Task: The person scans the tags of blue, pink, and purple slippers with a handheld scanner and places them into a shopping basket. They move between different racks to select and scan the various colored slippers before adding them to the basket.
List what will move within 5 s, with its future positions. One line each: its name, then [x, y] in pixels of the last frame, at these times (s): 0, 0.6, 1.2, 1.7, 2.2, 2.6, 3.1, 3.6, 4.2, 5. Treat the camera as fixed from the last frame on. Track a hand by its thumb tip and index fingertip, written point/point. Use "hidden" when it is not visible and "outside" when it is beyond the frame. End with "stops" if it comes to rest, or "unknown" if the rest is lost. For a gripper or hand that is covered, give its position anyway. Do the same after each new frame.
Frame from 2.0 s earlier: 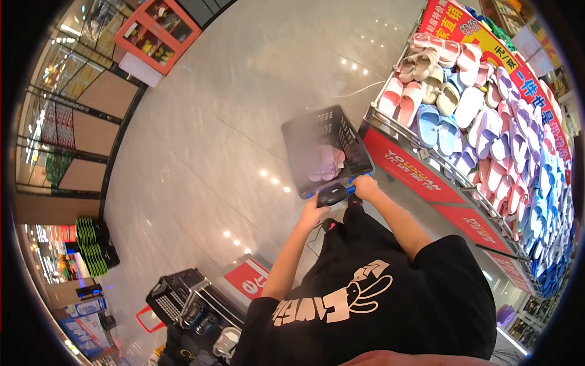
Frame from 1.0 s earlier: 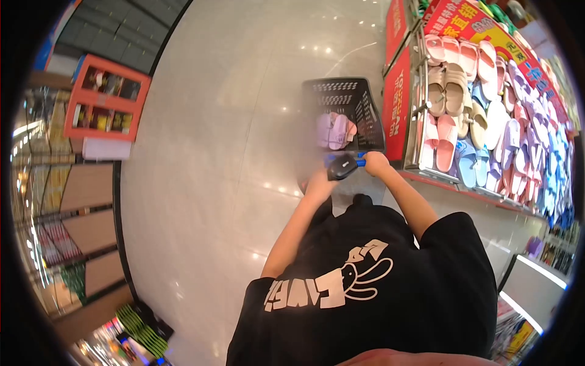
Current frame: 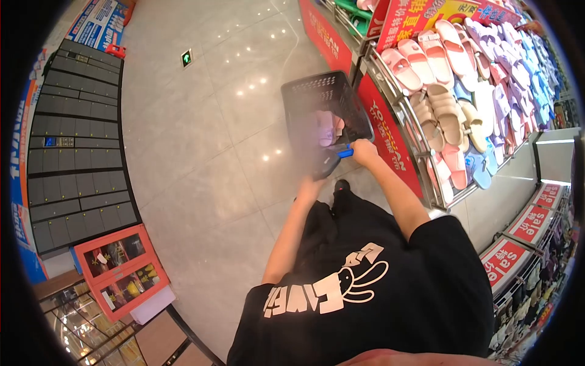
black shopping basket with blue handle: [325, 117] [307, 75] [308, 72] [289, 16] [299, 14] outside stops
black handheld barcode scanner: [324, 165] [277, 119] [235, 55] [237, 2] outside outside outside outside outside outside
left hand: [326, 180]/[319, 173] [268, 127]/[273, 117] [231, 58]/[232, 59] [236, 5]/[236, 7] outside outside outside outside outside outside
right hand: [355, 152]/[353, 151] [349, 109]/[345, 108] [347, 107]/[348, 106] [264, 21]/[265, 23] [271, 18]/[273, 22] [330, 2]/[330, 5] outside outside outside outside

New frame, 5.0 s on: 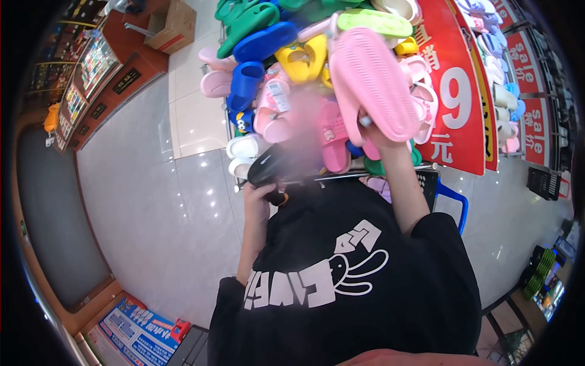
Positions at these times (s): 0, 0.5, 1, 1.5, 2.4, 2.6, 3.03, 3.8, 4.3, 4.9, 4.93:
black handheld barcode scanner: [266, 169] [257, 174] [247, 174] [255, 169] [250, 166] [261, 161] [276, 169] [277, 173] [281, 166] stops
light pink slippers with green cartoon: [370, 84] [373, 103] [394, 103] [391, 102] [309, 115] [311, 112] stops
left hand: [273, 186]/[275, 172] [263, 193]/[266, 180] [255, 191]/[258, 181] [260, 188]/[263, 175] [257, 184]/[260, 171] [265, 181]/[268, 169] [287, 185]/[285, 176] [282, 186]/[280, 178] [288, 179]/[286, 169] stops
right hand: [383, 90]/[369, 84] [377, 102]/[363, 101] [351, 91]/[338, 93] [342, 95]/[335, 97] [325, 111]/[324, 119] [328, 107]/[320, 113] [313, 116]/[300, 117] [304, 130]/[290, 117] stops

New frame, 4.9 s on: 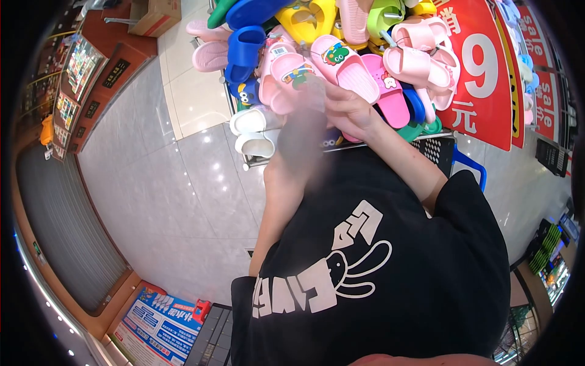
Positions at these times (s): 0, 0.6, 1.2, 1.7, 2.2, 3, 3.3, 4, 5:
black handheld barcode scanner: [298, 139] [273, 151] [285, 176] [298, 220] [339, 239] [362, 228] [362, 224] [350, 241] [272, 216]
light pink slippers with green cartoon: [320, 75] [324, 76] [312, 63] [321, 121] [378, 207] [381, 159] [388, 137] stops
left hand: [309, 156]/[302, 144] [285, 168]/[282, 162] [292, 198]/[289, 192] [301, 236]/[298, 230] [336, 251]/[333, 245] [363, 235]/[358, 233] [364, 232]/[360, 232] [346, 256]/[343, 242] [274, 229]/[272, 222]
right hand: [328, 98]/[306, 82] [345, 94]/[339, 101] [328, 79]/[338, 77] [354, 177]/[361, 174] [391, 231]/[392, 234] [396, 158]/[395, 158] [401, 160]/[400, 160] [390, 214]/[387, 216] [365, 150]/[370, 139]

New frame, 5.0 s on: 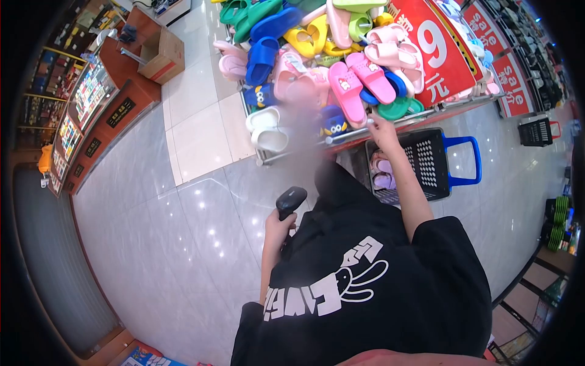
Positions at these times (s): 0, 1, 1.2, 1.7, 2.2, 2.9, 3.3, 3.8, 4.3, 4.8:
black handheld barcode scanner: [291, 201] [271, 107] [267, 101] [264, 104] [263, 106] [265, 101] [280, 96] [274, 95] [280, 92] [280, 96]
hot pink slippers with bunny decoration: [359, 84] [348, 64] [330, 61] [313, 73] [308, 70] [302, 67] [305, 66] [312, 54] [320, 55] [322, 53]
left hand: [294, 213]/[291, 211] [273, 117]/[270, 120] [269, 109]/[268, 112] [262, 113]/[263, 113] [262, 114]/[262, 115] [263, 113]/[262, 115] [276, 107]/[275, 105] [266, 103]/[263, 93] [275, 103]/[275, 95] [274, 106]/[268, 97]
right hand: [367, 125]/[369, 117] [354, 71]/[352, 64] [336, 68]/[334, 60] [329, 79]/[327, 75] [292, 83]/[293, 77] [310, 61]/[309, 61] [313, 62]/[311, 62] [299, 75]/[292, 74] [302, 84]/[293, 83] [319, 73]/[313, 67]

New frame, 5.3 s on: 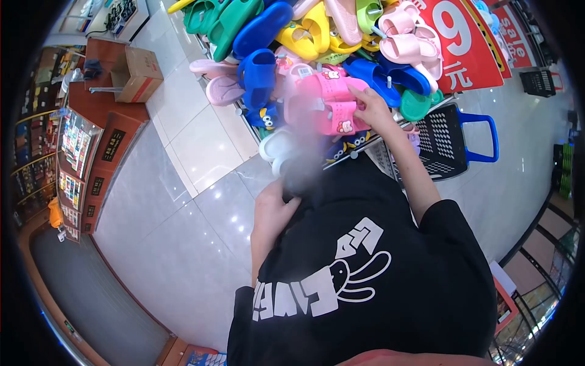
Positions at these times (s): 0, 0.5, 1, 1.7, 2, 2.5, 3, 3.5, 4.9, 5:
black handheld barcode scanner: [298, 178] [304, 194] [379, 215] [392, 195] [376, 189] [375, 194] [388, 193] [379, 203] [297, 127] [298, 121]
hot pink slippers with bunny decoration: [331, 102] [327, 98] [411, 156] [433, 193] [421, 159] [403, 138] [395, 144] [395, 144] hidden hidden
pale pink slippers with pink cartoon: [295, 82] [295, 82] [295, 82] [295, 82] [295, 82] [295, 82] [295, 82] [295, 82] [305, 96] [305, 95]
left hand: [298, 196]/[291, 180] [303, 214]/[296, 202] [377, 229]/[369, 218] [392, 201]/[385, 193] [376, 200]/[372, 189] [374, 204]/[372, 193] [381, 205]/[377, 198] [377, 216]/[370, 204] [297, 140]/[292, 131] [297, 137]/[293, 127]
right hand: [355, 114]/[347, 89] [344, 100]/[339, 85] [418, 163]/[417, 157] [431, 193]/[431, 190] [420, 160]/[419, 159] [402, 153]/[401, 153] [430, 202]/[429, 204] [415, 189]/[413, 190] [308, 89]/[311, 79] [312, 88]/[313, 82]

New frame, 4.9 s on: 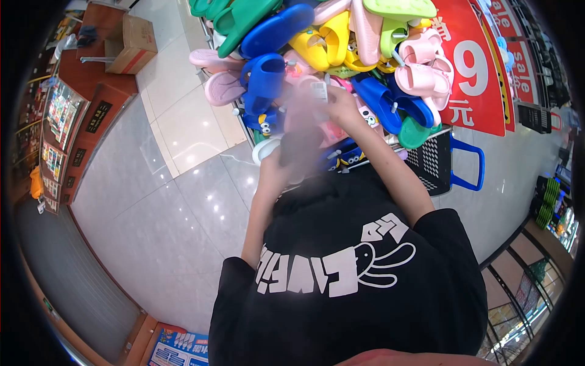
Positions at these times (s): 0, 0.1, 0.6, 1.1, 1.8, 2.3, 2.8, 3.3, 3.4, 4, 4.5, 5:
black handheld barcode scanner: [298, 146] [301, 142] [296, 140] [304, 140] [304, 130] [311, 134] [299, 140] [287, 146] [272, 148] [269, 162] [262, 164] [271, 162]
pale pink slippers with pink cartoon: [309, 108] [309, 107] [311, 106] [311, 107] [313, 106] [314, 103] [314, 104] [318, 108] [321, 113] [313, 114] [316, 109] [319, 104]
left hand: [297, 161]/[292, 149] [298, 159]/[294, 146] [296, 159]/[290, 147] [305, 164]/[298, 147] [306, 153]/[299, 142] [313, 154]/[308, 142] unknown
right hand: [315, 106]/[319, 94] [320, 106]/[321, 99] [320, 119]/[319, 117] [323, 117]/[322, 113] [326, 118]/[325, 112] [328, 119]/[331, 118] [327, 124]/[328, 120] [340, 123]/[340, 115] [348, 122]/[351, 113] [331, 123]/[336, 109] [329, 109]/[324, 92] [313, 123]/[323, 109]

